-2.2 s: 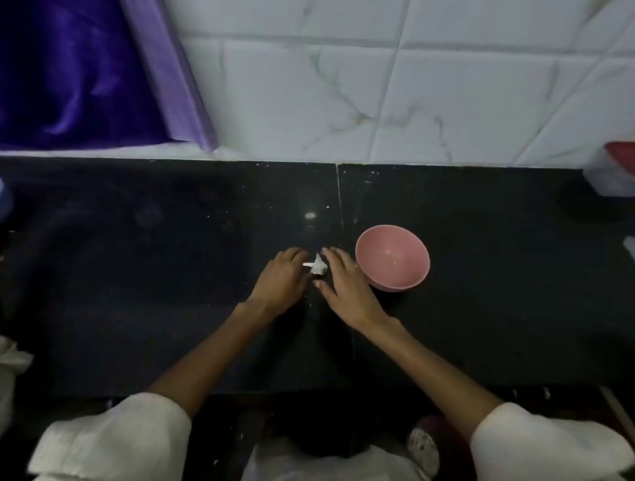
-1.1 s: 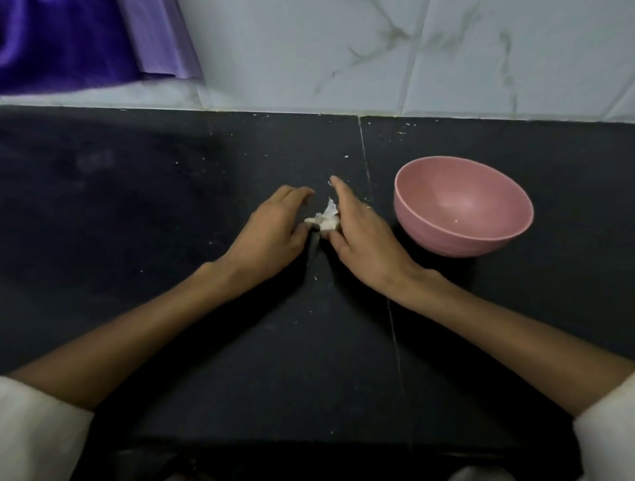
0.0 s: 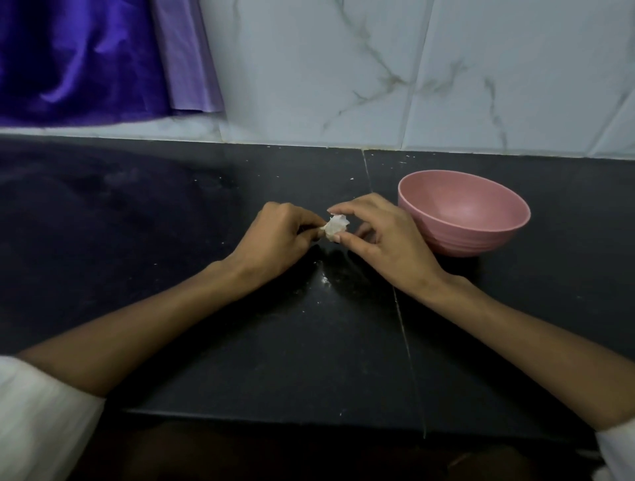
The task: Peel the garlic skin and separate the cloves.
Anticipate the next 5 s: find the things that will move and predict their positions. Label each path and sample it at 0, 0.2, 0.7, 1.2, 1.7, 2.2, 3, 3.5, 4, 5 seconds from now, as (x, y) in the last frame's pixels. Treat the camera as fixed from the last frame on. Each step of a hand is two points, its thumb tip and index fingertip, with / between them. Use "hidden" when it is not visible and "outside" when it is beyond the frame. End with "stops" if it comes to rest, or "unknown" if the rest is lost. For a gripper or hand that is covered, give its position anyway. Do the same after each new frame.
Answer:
garlic bulb: (335, 228) (333, 234) (333, 228) (315, 209) (330, 217) (344, 221) (340, 225) (339, 224) (342, 226) (346, 232)
papery garlic skin: hidden hidden hidden (334, 226) (321, 235) stops
left hand: (321, 229)/(328, 227) (317, 232)/(329, 225) (296, 226)/(325, 221) (294, 209)/(306, 202) (315, 214)/(322, 206) (328, 219)/(333, 213) (335, 215)/(334, 218) (333, 213)/(332, 214) (330, 209)/(326, 213) (333, 215)/(329, 216)
right hand: (334, 234)/(329, 209) (340, 228)/(332, 222) (342, 218)/(338, 223) (346, 221)/(337, 222) (339, 234)/(332, 191) (331, 238)/(330, 206) (323, 240)/(323, 223) (324, 240)/(322, 222) (322, 236)/(324, 229) (324, 252)/(333, 232)

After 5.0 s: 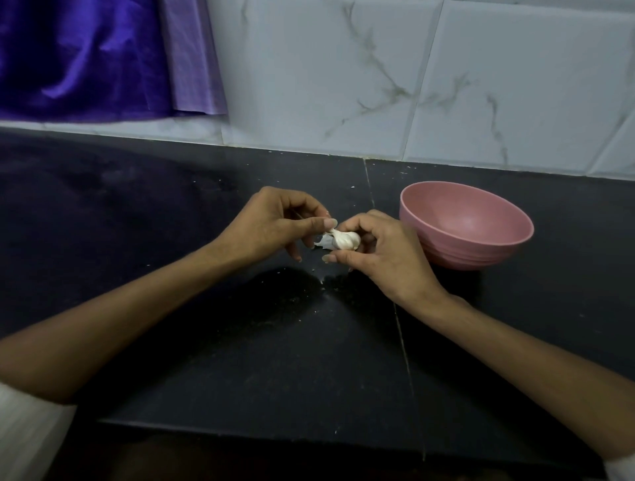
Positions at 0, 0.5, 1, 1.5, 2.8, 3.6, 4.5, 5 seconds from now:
garlic bulb: (346, 240) (341, 243) (343, 236) (346, 233) (340, 242) (337, 247) (336, 233) (322, 226)
left hand: (333, 222)/(330, 223) (338, 225)/(329, 225) (335, 218)/(333, 220) (319, 210)/(317, 204) (335, 237)/(332, 231) (329, 240)/(329, 236) (329, 224)/(327, 221) (318, 213)/(316, 212)
right hand: (323, 259)/(333, 239) (317, 256)/(328, 246) (325, 246)/(326, 242) (331, 245)/(328, 239) (329, 259)/(323, 239) (326, 266)/(320, 244) (339, 237)/(328, 216) (345, 233)/(336, 226)

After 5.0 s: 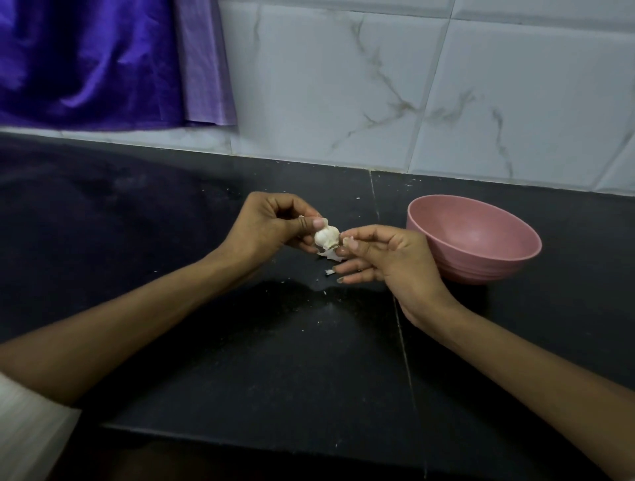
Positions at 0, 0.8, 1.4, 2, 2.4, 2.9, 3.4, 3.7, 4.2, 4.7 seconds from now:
garlic bulb: (326, 237) (336, 236) (324, 219) (335, 243) (332, 245) (335, 245) (337, 242) stops
left hand: (323, 224)/(321, 223) (333, 221)/(329, 220) (319, 204)/(314, 207) (335, 229)/(319, 195) (332, 225)/(303, 192) (302, 187)/(285, 170) (319, 218)/(326, 213) (332, 230)/(334, 229) (317, 208)/(322, 215) (333, 236)/(335, 233)
right hand: (350, 244)/(341, 237) (337, 250)/(325, 247) (339, 250)/(330, 251) (339, 255)/(332, 237) (333, 255)/(329, 243) (332, 258)/(336, 252) (333, 252)/(334, 240) (335, 251)/(336, 235) (333, 256)/(337, 240) (341, 256)/(342, 230)

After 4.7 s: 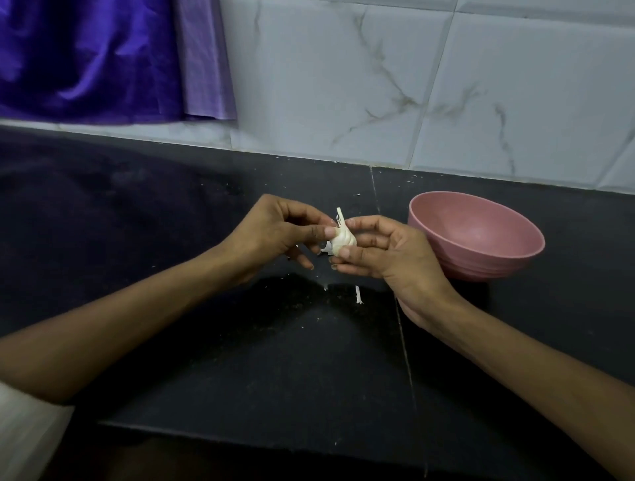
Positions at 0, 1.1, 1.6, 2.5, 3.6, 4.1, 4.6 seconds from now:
garlic bulb: (342, 239) (344, 234) (343, 232) (339, 236) (329, 228) (334, 236) (335, 241)
garlic clove with long tip: hidden hidden hidden hidden (349, 254) (358, 304) (358, 304)
left hand: (333, 232)/(335, 229) (337, 232)/(334, 239) (344, 237)/(346, 222) (345, 254)/(344, 217) (342, 251)/(341, 198) (348, 259)/(350, 220) (341, 257)/(347, 221)
right hand: (341, 252)/(343, 225) (347, 245)/(340, 226) (345, 240)/(341, 231) (345, 246)/(338, 242) (353, 258)/(341, 252) (350, 238)/(337, 246) (343, 244)/(329, 242)

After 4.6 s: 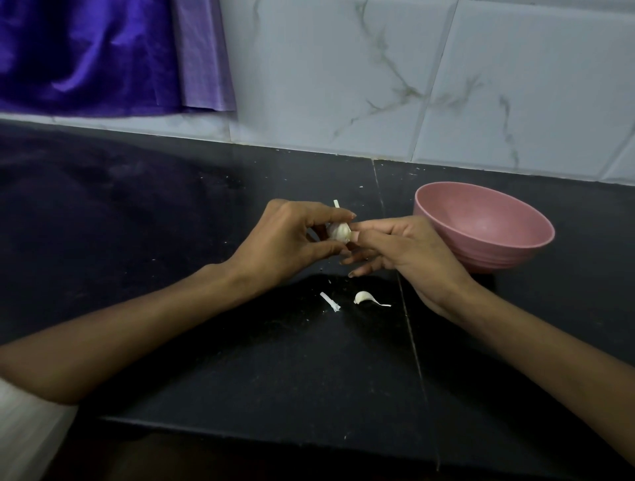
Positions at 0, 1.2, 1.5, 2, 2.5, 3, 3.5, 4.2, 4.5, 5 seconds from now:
small garlic clove: hidden hidden hidden hidden hidden hidden (355, 231) (361, 230) (360, 238) (343, 247)
left hand: (346, 249)/(352, 211) (350, 248)/(352, 210) (345, 246)/(352, 213) (348, 249)/(351, 214) (348, 251)/(355, 223) (346, 245)/(355, 213) (350, 245)/(346, 210) (346, 240)/(342, 208) stops
right hand: (348, 235)/(334, 234) (351, 234)/(343, 235) (351, 234)/(341, 232) (353, 233)/(341, 233) (346, 239)/(337, 247) (357, 222)/(341, 237) (358, 222)/(356, 225) (358, 234)/(355, 219) (351, 250)/(350, 232) (346, 246)/(349, 242)

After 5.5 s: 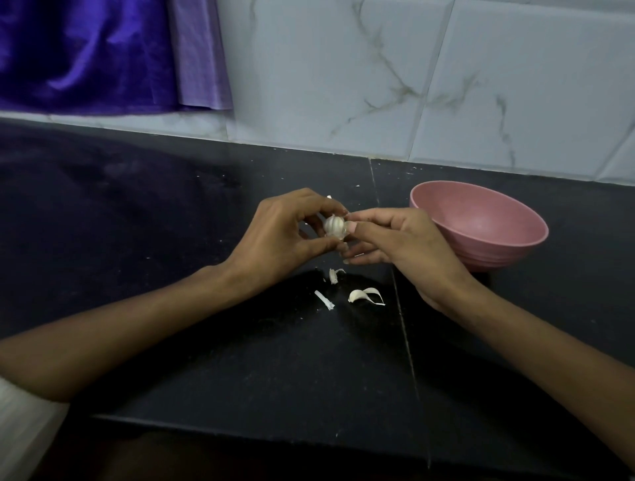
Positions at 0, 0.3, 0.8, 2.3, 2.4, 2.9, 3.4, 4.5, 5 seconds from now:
garlic bulb: (334, 227) (336, 229) (341, 233) (340, 231) (335, 228) (333, 217) (320, 204) (337, 228) (339, 235)
pale garlic clove: hidden hidden hidden hidden (345, 236) (345, 234) (344, 232) (387, 281) (387, 281)
left hand: (342, 243)/(344, 210) (342, 246)/(350, 203) (347, 252)/(349, 179) (348, 249)/(343, 190) (344, 247)/(337, 189) (343, 239)/(332, 187) (329, 222)/(319, 179) (344, 247)/(344, 178) (347, 256)/(349, 184)
right hand: (347, 226)/(336, 223) (349, 229)/(335, 228) (345, 238)/(335, 232) (346, 229)/(328, 231) (350, 229)/(330, 229) (357, 225)/(343, 233) (360, 224)/(349, 238) (345, 229)/(330, 231) (341, 236)/(329, 240)

